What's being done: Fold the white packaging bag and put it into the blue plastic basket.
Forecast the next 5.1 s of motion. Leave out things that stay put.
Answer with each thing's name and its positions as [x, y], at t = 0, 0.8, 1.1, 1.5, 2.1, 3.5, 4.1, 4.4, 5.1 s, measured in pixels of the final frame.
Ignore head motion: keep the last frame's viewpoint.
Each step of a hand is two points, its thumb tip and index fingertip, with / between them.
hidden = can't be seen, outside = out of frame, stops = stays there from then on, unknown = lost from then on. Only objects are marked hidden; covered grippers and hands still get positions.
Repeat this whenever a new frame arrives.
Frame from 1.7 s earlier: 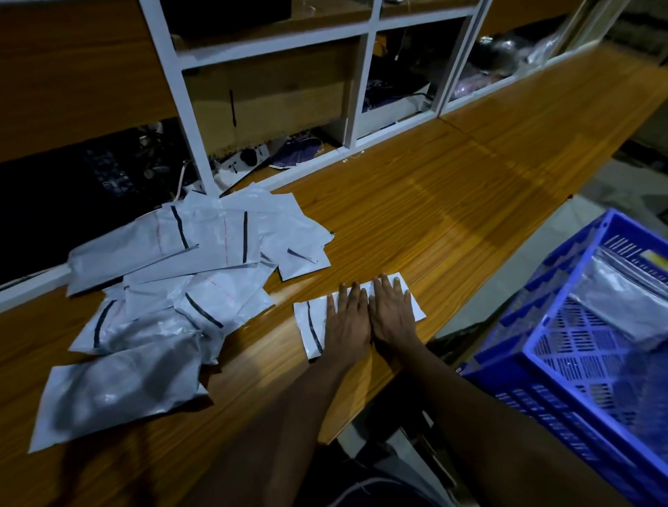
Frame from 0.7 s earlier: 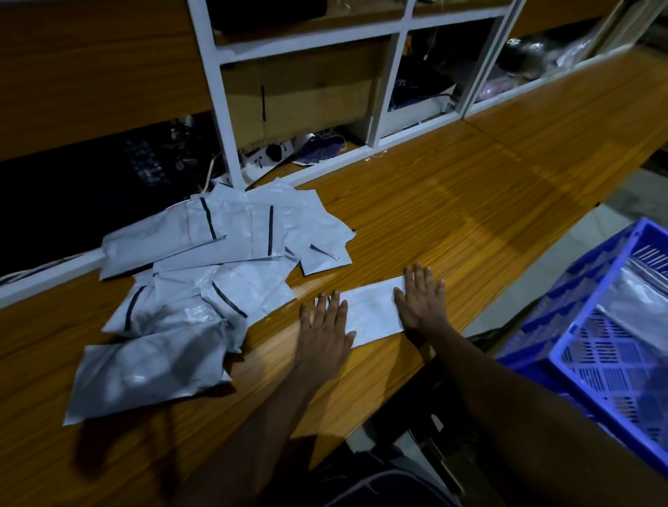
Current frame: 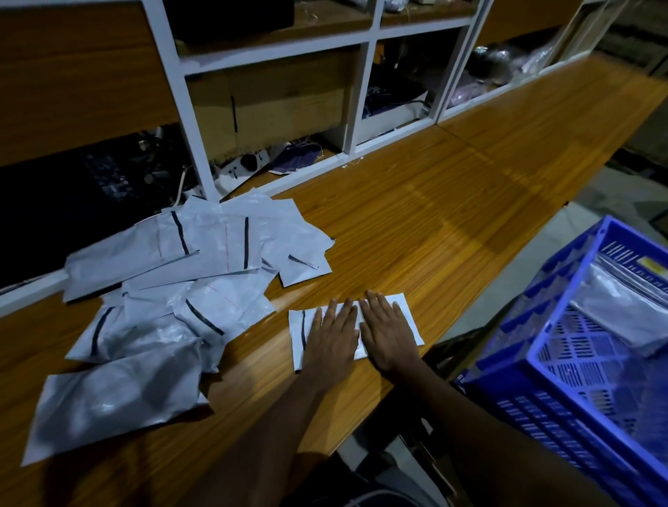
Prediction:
white packaging bag with black strip: [355, 331] [352, 329] [353, 327] [354, 329] [351, 330] [589, 246] [655, 301] [631, 303] [614, 307]
left hand: [355, 337]/[350, 316] [349, 343]/[332, 313] [357, 346]/[339, 324] [359, 348]/[334, 317] [345, 314]/[334, 303] [584, 204]/[577, 203] [653, 265]/[646, 265] [622, 274]/[621, 278] [581, 305]/[601, 284]
right hand: [362, 321]/[364, 300] [369, 308]/[371, 287] [354, 341]/[352, 309] [369, 326]/[374, 290] [364, 298]/[365, 291] [636, 221]/[615, 229] outside [652, 308]/[658, 311] [613, 333]/[623, 333]

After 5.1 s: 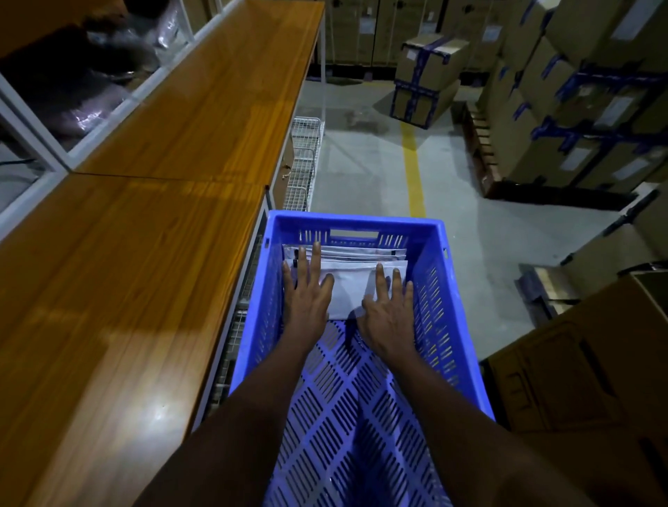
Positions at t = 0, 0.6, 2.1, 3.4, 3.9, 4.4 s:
white packaging bag with black strip: hidden hidden outside [127, 498] [142, 482] [165, 476]
left hand: [323, 310]/[323, 276] [329, 310]/[321, 259] outside outside outside outside
right hand: [362, 316]/[370, 308] [358, 311]/[370, 292] outside outside outside outside

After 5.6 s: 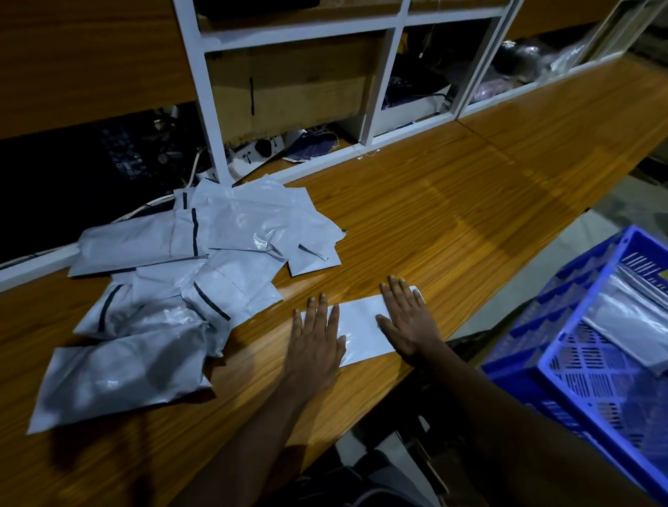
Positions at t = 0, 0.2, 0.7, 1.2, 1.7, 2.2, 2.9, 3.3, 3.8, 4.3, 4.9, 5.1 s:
left hand: [341, 334]/[331, 307] [343, 335]/[332, 307] [376, 340]/[373, 307] [360, 327]/[343, 302] [343, 337]/[329, 311] [337, 358]/[315, 324] [339, 359]/[314, 321] [339, 358]/[313, 321] [372, 336]/[373, 300] [344, 333]/[328, 309] [366, 336]/[348, 305] [353, 335]/[334, 306]
right hand: [379, 311]/[386, 280] [383, 306]/[390, 278] [384, 313]/[391, 294] [384, 311]/[390, 286] [385, 313]/[400, 293] [335, 333]/[336, 304] [352, 317]/[348, 294] [385, 309]/[387, 282] [386, 309]/[393, 286] [386, 307]/[392, 283] [386, 305]/[393, 281] [379, 302]/[389, 282]

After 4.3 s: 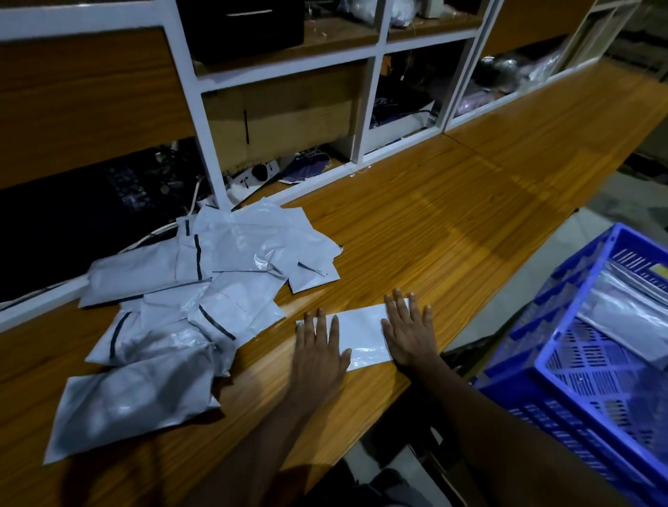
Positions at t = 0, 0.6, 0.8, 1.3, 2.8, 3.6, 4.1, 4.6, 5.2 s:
white packaging bag with black strip: [361, 336] [361, 334] [360, 335] [361, 336] [362, 327] [520, 258] outside [643, 313] [627, 314]
left hand: [347, 346]/[330, 323] [368, 348]/[348, 318] [355, 347]/[335, 320] [352, 341]/[339, 317] [355, 339]/[353, 343] [504, 221]/[505, 220] outside [626, 283]/[622, 287] [610, 313]/[627, 286]
right hand: [385, 318]/[390, 294] [385, 316]/[391, 292] [378, 313]/[387, 293] [375, 316]/[385, 292] [399, 341]/[396, 334] [566, 231]/[558, 242] outside [664, 325]/outside [623, 339]/[653, 317]

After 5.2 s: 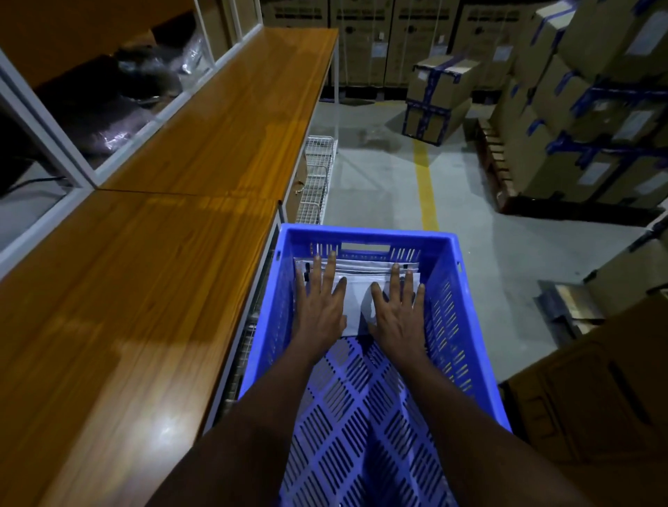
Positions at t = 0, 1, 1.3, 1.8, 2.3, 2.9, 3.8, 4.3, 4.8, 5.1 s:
left hand: [344, 315]/[340, 276] [343, 311]/[325, 260] [194, 395]/[180, 330] outside outside outside outside outside outside outside
right hand: [373, 327]/[379, 287] [358, 314]/[379, 294] [229, 379]/[267, 326] outside outside outside outside outside outside outside

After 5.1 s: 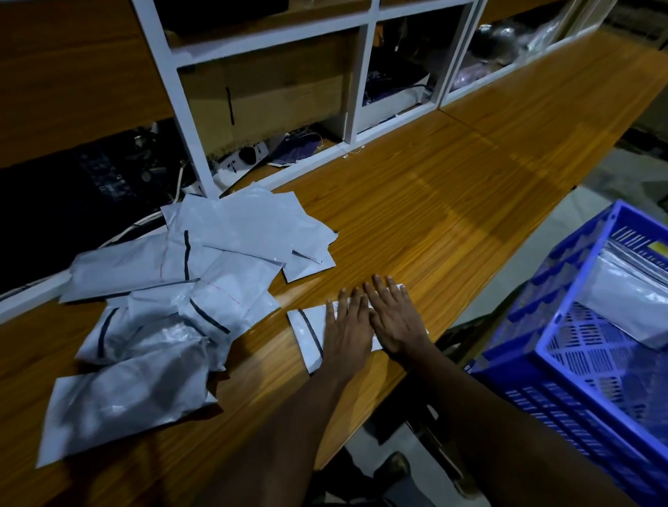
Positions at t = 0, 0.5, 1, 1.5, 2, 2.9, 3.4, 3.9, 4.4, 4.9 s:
left hand: [367, 339]/[359, 304] [362, 319]/[344, 297] [342, 329]/[325, 301] [331, 340]/[321, 310] [377, 324]/[370, 294] [373, 316]/[356, 291] [340, 336]/[326, 305] [333, 340]/[322, 312] [333, 339]/[323, 309] [335, 340]/[327, 313]
right hand: [369, 305]/[369, 284] [368, 305]/[369, 282] [369, 307]/[371, 280] [367, 315]/[370, 297] [370, 308]/[376, 284] [377, 302]/[378, 280] [379, 306]/[383, 282] [339, 337]/[338, 311] [358, 325]/[359, 294] [386, 301]/[388, 281]

